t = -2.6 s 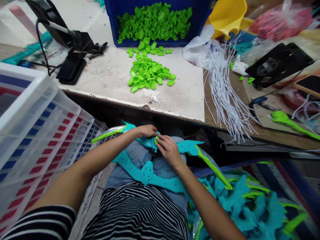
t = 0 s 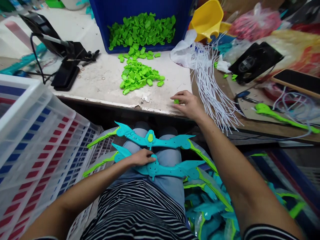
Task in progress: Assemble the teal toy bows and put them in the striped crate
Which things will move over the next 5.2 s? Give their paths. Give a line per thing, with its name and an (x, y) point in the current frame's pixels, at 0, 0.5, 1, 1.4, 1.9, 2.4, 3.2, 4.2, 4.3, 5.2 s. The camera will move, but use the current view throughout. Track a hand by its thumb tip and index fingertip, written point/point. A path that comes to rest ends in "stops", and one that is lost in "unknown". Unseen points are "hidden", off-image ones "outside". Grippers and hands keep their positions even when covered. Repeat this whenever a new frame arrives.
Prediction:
small green plastic cap: (176, 101) (175, 105) (152, 166) (152, 167) (153, 166) (153, 168) (153, 166) hidden hidden hidden
left hand: (157, 159)/(154, 162) (155, 159)/(155, 161) (154, 157)/(154, 160) (155, 165)/(150, 164) (152, 162)/(152, 161) (156, 166)/(152, 163) (147, 177)/(154, 159) (156, 157)/(150, 163) (156, 158)/(150, 164) (156, 160)/(148, 163)
right hand: (171, 104)/(169, 99) (173, 109)/(173, 105) (152, 174)/(149, 168) (150, 170)/(151, 165) (150, 168)/(151, 153) (153, 155)/(151, 152) unknown

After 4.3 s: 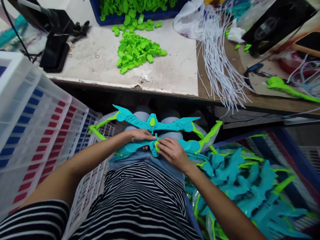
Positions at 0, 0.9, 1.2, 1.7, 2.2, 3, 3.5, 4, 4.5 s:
teal toy bow with green tips: (154, 147) (154, 147) (155, 146) (153, 149) (144, 146) (145, 147) (144, 147) (147, 148) (143, 153)
small green plastic cap: hidden hidden hidden hidden (144, 144) (146, 145) (145, 145) (148, 146) (143, 152)
white bow string: hidden hidden hidden hidden (223, 112) (237, 142) (227, 141) (181, 173) (169, 170)
left hand: (159, 139)/(153, 146) (159, 141)/(151, 145) (159, 148)/(150, 145) (156, 156)/(157, 147) (144, 153)/(154, 149) (205, 178)/(207, 179) (218, 183)/(218, 183) (152, 164)/(141, 168) (121, 158)/(119, 156)
right hand: (158, 151)/(154, 147) (155, 151)/(151, 148) (153, 150)/(156, 136) (192, 135)/(187, 132) (216, 118)/(216, 118) (233, 181)/(232, 183) (223, 180)/(221, 181) (218, 186)/(241, 181) (237, 149)/(231, 143)

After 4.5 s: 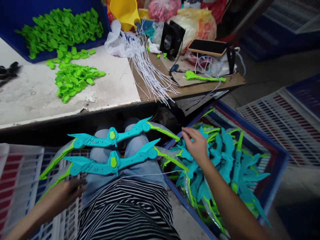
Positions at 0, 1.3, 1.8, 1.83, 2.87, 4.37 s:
white bow string: hidden (171, 120) (159, 140) (157, 139) (100, 160) (83, 145)
left hand: (88, 187)/(89, 186) (175, 144)/(178, 144) (128, 139)/(128, 142) (117, 138)/(117, 141) (58, 152)/(69, 156) (32, 125)/(41, 127)
right hand: (181, 133)/(178, 130) (177, 140)/(177, 141) (175, 143)/(181, 134) (175, 143)/(182, 133) unknown

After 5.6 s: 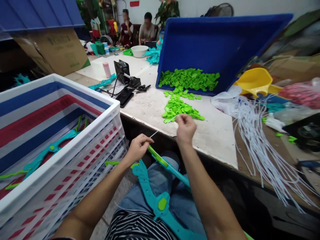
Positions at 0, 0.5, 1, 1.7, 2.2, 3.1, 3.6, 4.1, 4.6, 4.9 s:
teal toy bow with green tips: (186, 181) (194, 188) (197, 190) (201, 196) (195, 194) (191, 193) stops
teal toy bow with green tips: (161, 206) (161, 206) (161, 206) (161, 206) (161, 206) (152, 204) (172, 227) (173, 229) (167, 233) (168, 233)
white bow string: hidden hidden hidden hidden hidden (117, 199) (119, 207) (121, 203) (127, 204) (126, 204)
white bow string: (156, 133) (207, 192) (224, 210) (226, 217) (185, 224) (145, 204) stops
left hand: (150, 141)/(154, 141) (147, 131)/(147, 131) (154, 133)/(151, 134) (154, 138)/(153, 140) (146, 152)/(148, 153) (120, 197)/(119, 199) (112, 168)/(115, 167) (116, 162)/(116, 161) (119, 160)/(118, 158) (119, 160)/(118, 158)

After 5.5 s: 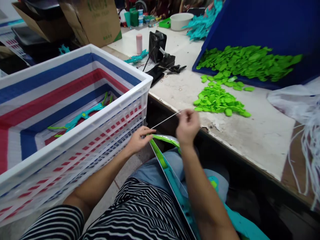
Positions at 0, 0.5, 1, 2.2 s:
teal toy bow with green tips: (184, 205) (172, 173) (179, 189) (174, 200)
white bow string: (164, 167) (165, 196) (162, 185) (151, 190)
left hand: (154, 134)/(156, 135) (144, 126)/(141, 128) (152, 133)/(148, 134) (140, 149)/(141, 152)
right hand: (185, 111)/(182, 113) (147, 137)/(145, 140) (151, 133)/(145, 130) (145, 149)/(141, 149)

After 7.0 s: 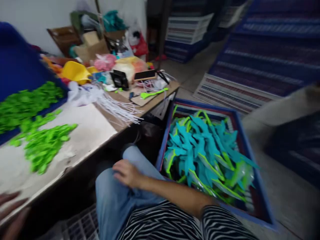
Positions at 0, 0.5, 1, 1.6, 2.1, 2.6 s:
teal toy bow with green tips: hidden (187, 145) (183, 134) (138, 182) (104, 203) (110, 182)
teal toy bow with green tips: hidden hidden hidden (155, 185) (123, 206) (124, 212)
right hand: (116, 178)/(114, 173) (183, 156)/(189, 159) (177, 139)/(174, 140) (106, 204)/(98, 202) (128, 211)/(120, 198) (115, 191)/(110, 189)

